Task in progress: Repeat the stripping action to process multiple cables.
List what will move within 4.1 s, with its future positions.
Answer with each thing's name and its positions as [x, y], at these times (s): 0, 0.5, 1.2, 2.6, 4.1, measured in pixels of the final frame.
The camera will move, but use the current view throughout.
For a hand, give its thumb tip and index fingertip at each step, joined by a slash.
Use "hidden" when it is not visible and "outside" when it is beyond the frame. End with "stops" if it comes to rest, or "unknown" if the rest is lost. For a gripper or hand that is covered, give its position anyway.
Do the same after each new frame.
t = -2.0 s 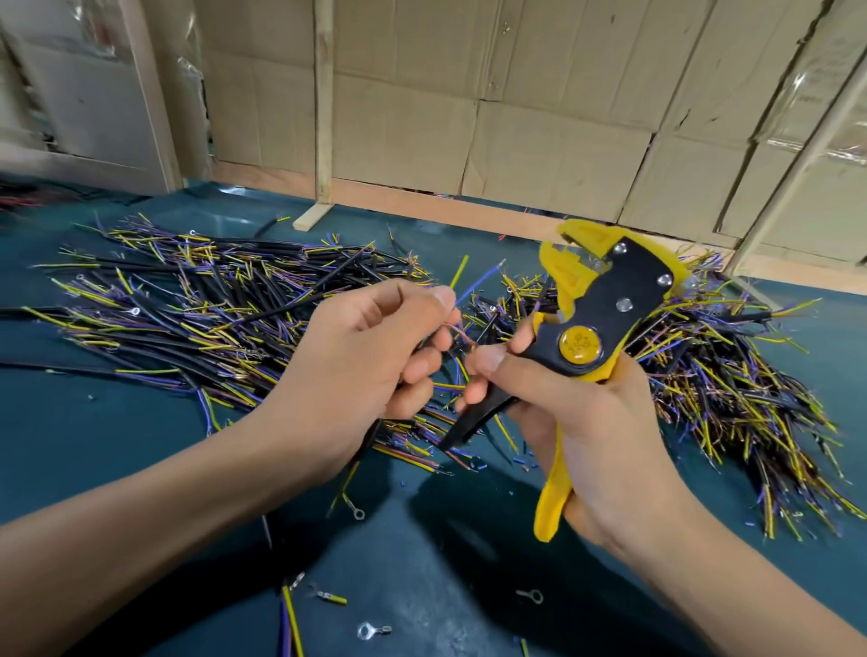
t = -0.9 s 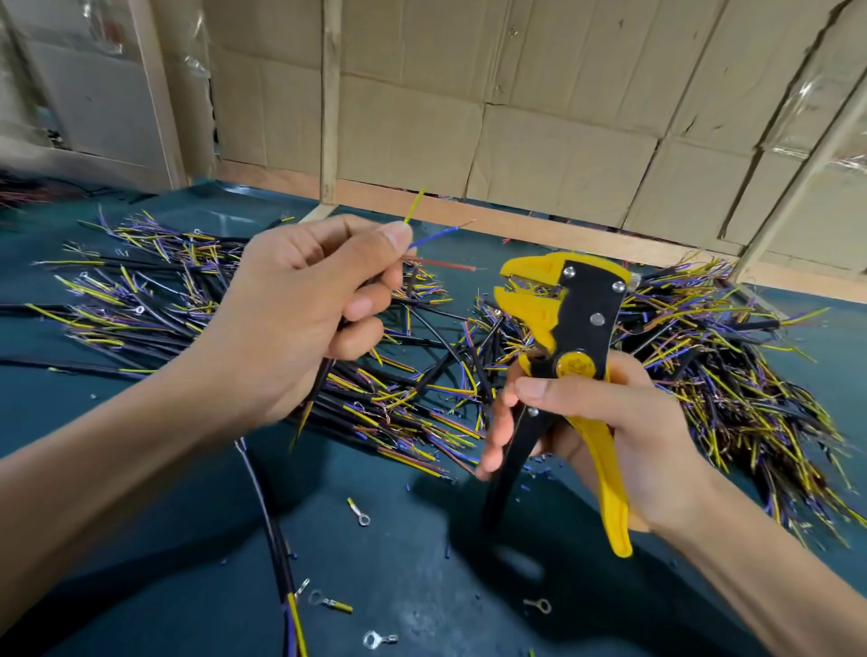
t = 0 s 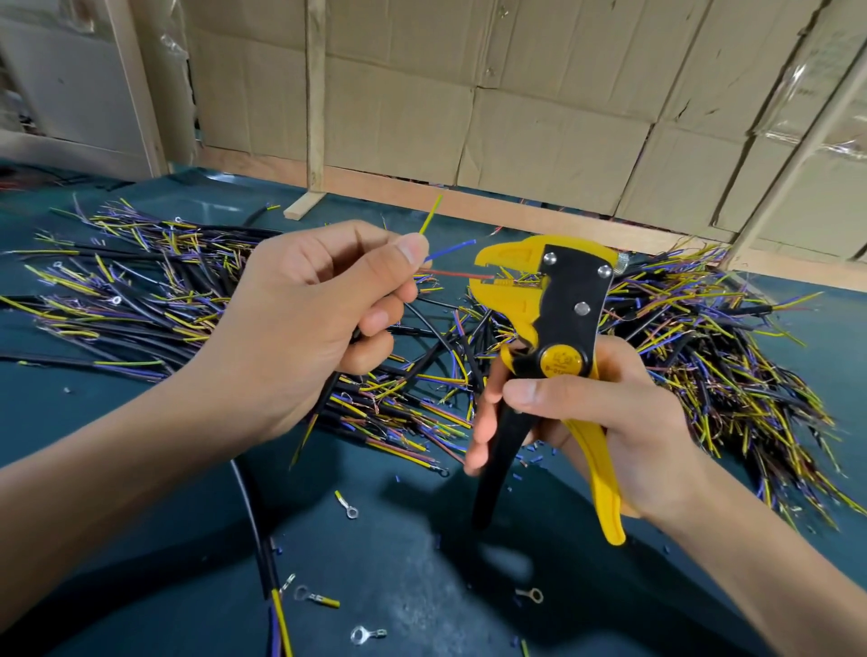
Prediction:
yellow and black wire stripper: [559, 362] [607, 320] [762, 276] [652, 314] [579, 343]
short black three-core cable: [352, 339] [391, 322] [633, 258] hidden hidden
short black three-core cable: hidden hidden hidden [442, 350] [394, 355]
left hand: [418, 247]/[416, 284] [447, 313]/[446, 320] [440, 393]/[431, 392] [508, 348]/[505, 352] [441, 286]/[452, 308]
right hand: [505, 394]/[487, 401] [530, 301]/[488, 308] [673, 260]/[689, 267] [535, 335]/[540, 292] [503, 344]/[491, 340]

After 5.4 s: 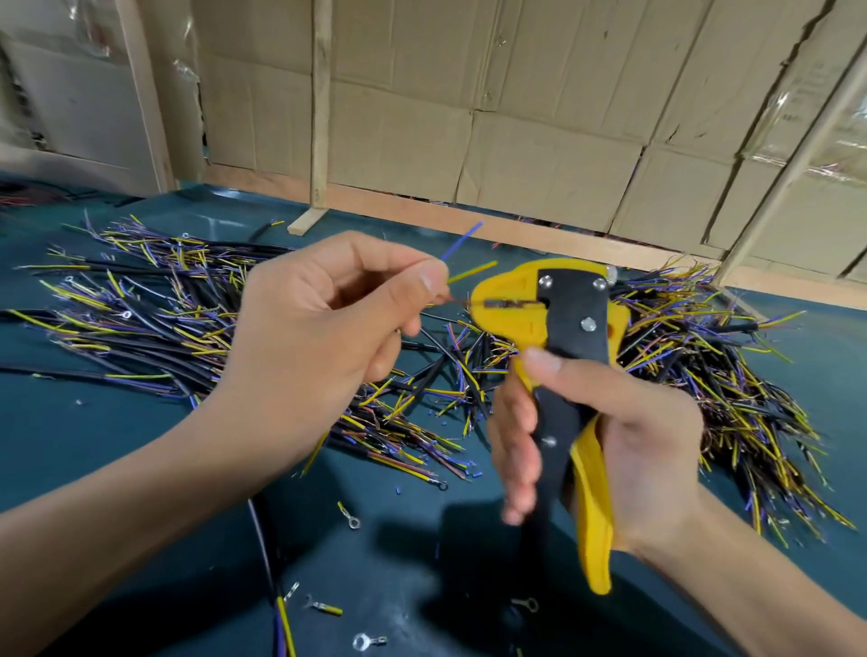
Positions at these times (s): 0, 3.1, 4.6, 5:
yellow and black wire stripper: [569, 373] [695, 286] [624, 305] [564, 340]
left hand: [432, 273]/[431, 278] [362, 413]/[373, 406] [430, 325]/[454, 337] [437, 341]/[457, 328]
right hand: [532, 392]/[513, 430] [600, 309]/[604, 323] [533, 336]/[546, 326] [473, 392]/[489, 369]

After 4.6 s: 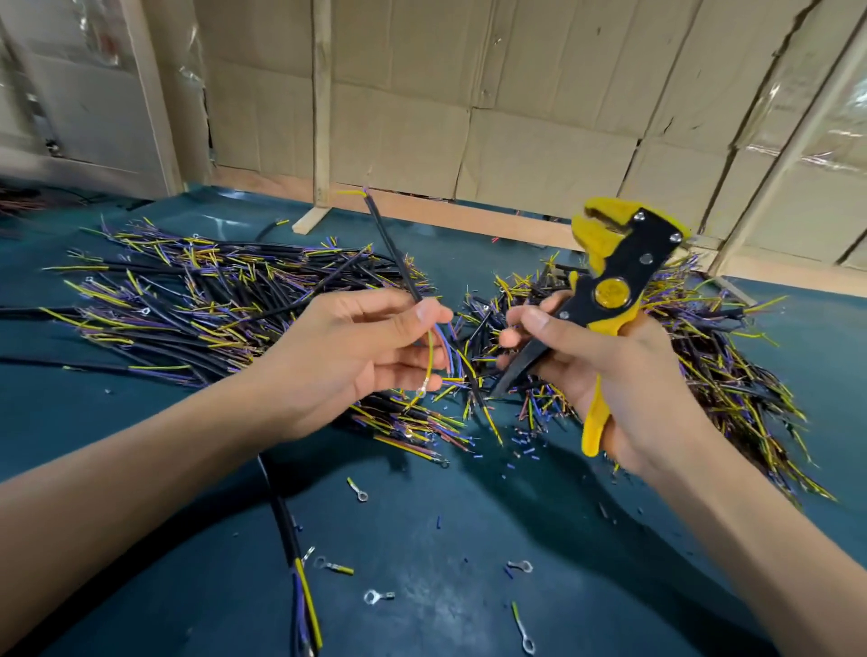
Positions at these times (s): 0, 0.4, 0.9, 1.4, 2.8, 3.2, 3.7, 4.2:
yellow and black wire stripper: [610, 294] [554, 327] [579, 312] [588, 309] [533, 335] [564, 314] [596, 303] [595, 301]
short black three-core cable: [406, 278] [413, 287] [322, 288] hidden hidden hidden hidden hidden
short black three-core cable: hidden hidden hidden hidden [392, 296] [352, 286] hidden hidden
left hand: [430, 316]/[453, 327] [437, 330]/[456, 318] [363, 287]/[368, 289] [410, 394]/[405, 393] [394, 258]/[407, 249] [363, 257]/[369, 244] [406, 402]/[406, 402] [436, 334]/[452, 324]
right hand: [527, 324]/[538, 315] [470, 377]/[485, 355] [501, 351]/[516, 343] [511, 345]/[527, 339] [459, 385]/[467, 377] [479, 364]/[490, 352] [519, 330]/[529, 327] [522, 333]/[524, 330]

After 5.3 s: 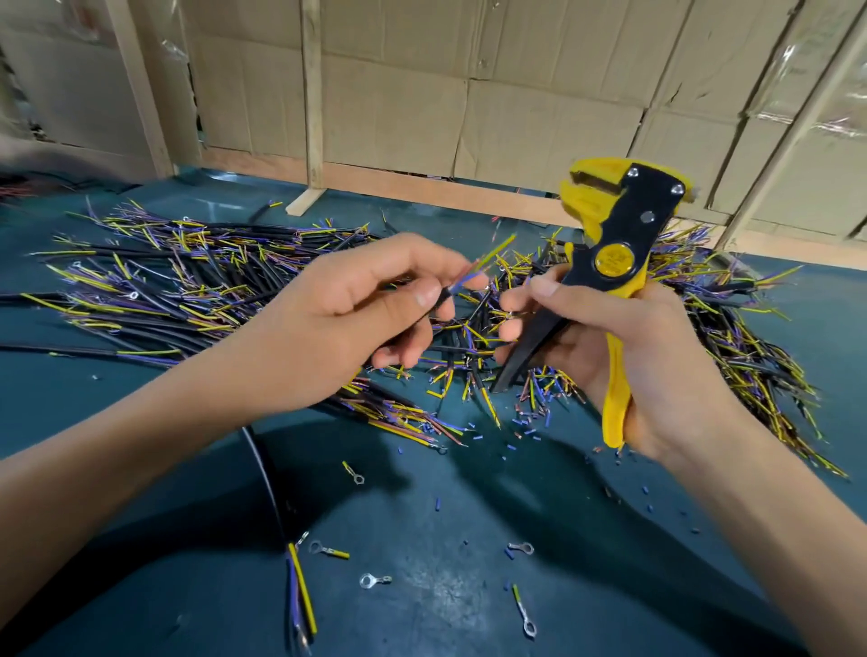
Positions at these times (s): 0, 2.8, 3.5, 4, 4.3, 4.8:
yellow and black wire stripper: [614, 261] [535, 330] [529, 329] [535, 323] [549, 302] [520, 330]
short black three-core cable: [406, 322] [351, 323] [343, 319] [338, 327] [329, 274] [350, 284]
left hand: [428, 294]/[471, 290] [433, 276]/[443, 268] [414, 273]/[433, 260] [411, 284]/[431, 262] [384, 253]/[397, 236] [406, 259]/[416, 248]
right hand: [517, 301]/[529, 293] [458, 406]/[457, 399] [472, 393]/[481, 403] [470, 391]/[492, 404] [487, 358]/[475, 355] [464, 386]/[452, 384]

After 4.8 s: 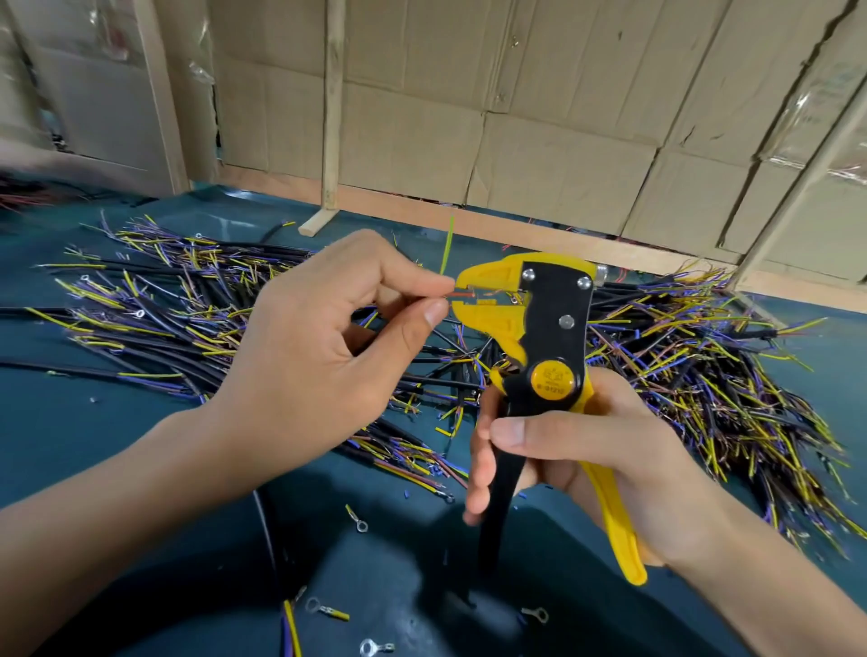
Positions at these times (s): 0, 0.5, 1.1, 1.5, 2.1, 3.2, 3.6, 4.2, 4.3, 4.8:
yellow and black wire stripper: [551, 381] [555, 382] [617, 334] [791, 285] [772, 277] [601, 340] [584, 357] [575, 369] [571, 377] [591, 362]
short black three-core cable: [373, 322] [376, 321] [434, 362] [587, 285] hidden hidden hidden hidden hidden hidden
short black three-core cable: hidden hidden hidden hidden [427, 324] [428, 354] [374, 310] stops
left hand: [432, 298]/[442, 287] [442, 317]/[440, 303] [476, 375]/[463, 334] [423, 400]/[429, 344] [430, 326]/[449, 313] [493, 343]/[483, 347] [428, 290]/[447, 281] [426, 286]/[442, 277] [438, 302]/[449, 286] [435, 295]/[448, 286]
right hand: [491, 439]/[475, 433] [476, 427]/[487, 448] [505, 360]/[522, 356] [665, 288]/[691, 296] [657, 274]/[680, 267] [510, 377]/[518, 368] [511, 398]/[503, 404] [499, 413]/[500, 422] [498, 415]/[495, 429] [501, 403]/[529, 436]

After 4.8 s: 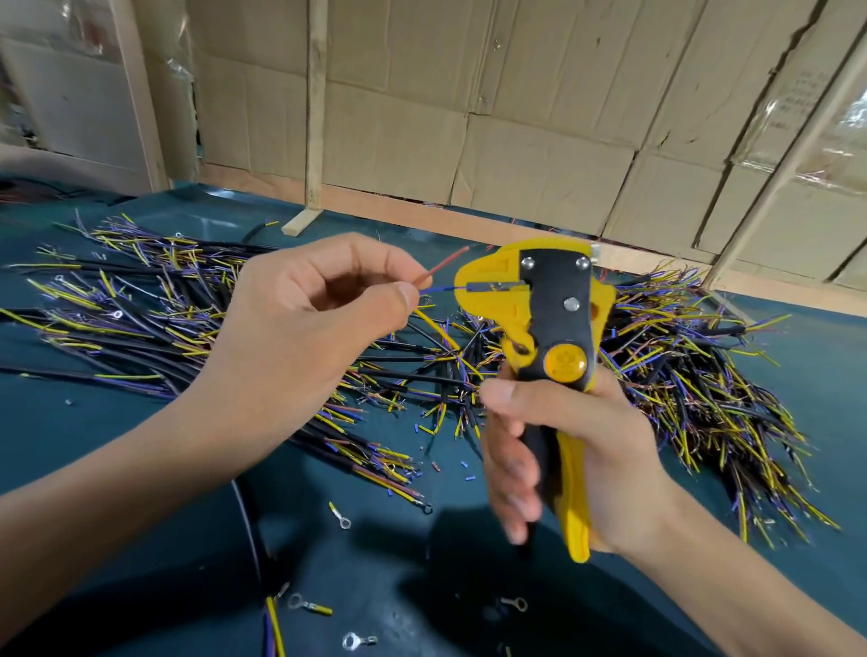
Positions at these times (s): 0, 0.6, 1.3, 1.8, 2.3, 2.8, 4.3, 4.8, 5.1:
yellow and black wire stripper: [564, 363] [539, 381] [597, 331] [762, 296] [567, 354] [615, 328] [596, 337] [619, 329] [614, 328]
short black three-core cable: [352, 309] [362, 297] [412, 357] [616, 287] hidden hidden hidden hidden hidden
short black three-core cable: hidden hidden hidden [323, 422] [389, 387] [433, 342] hidden hidden hidden
short black three-core cable: hidden hidden hidden hidden hidden [396, 445] [396, 445] [436, 487] [419, 304]
left hand: [414, 299]/[426, 290] [393, 280]/[412, 279] [449, 371]/[467, 306] [363, 465]/[366, 448] [442, 424]/[437, 391] [408, 360]/[393, 345] [439, 466]/[459, 428] [472, 511]/[454, 486] [418, 268]/[426, 282]
right hand: [479, 403]/[506, 435] [469, 431]/[473, 444] [508, 346]/[508, 346] [671, 286]/[677, 282] [472, 395]/[500, 369] [516, 345]/[550, 337] [528, 367]/[529, 362] [548, 349]/[541, 348] [543, 338]/[536, 338]

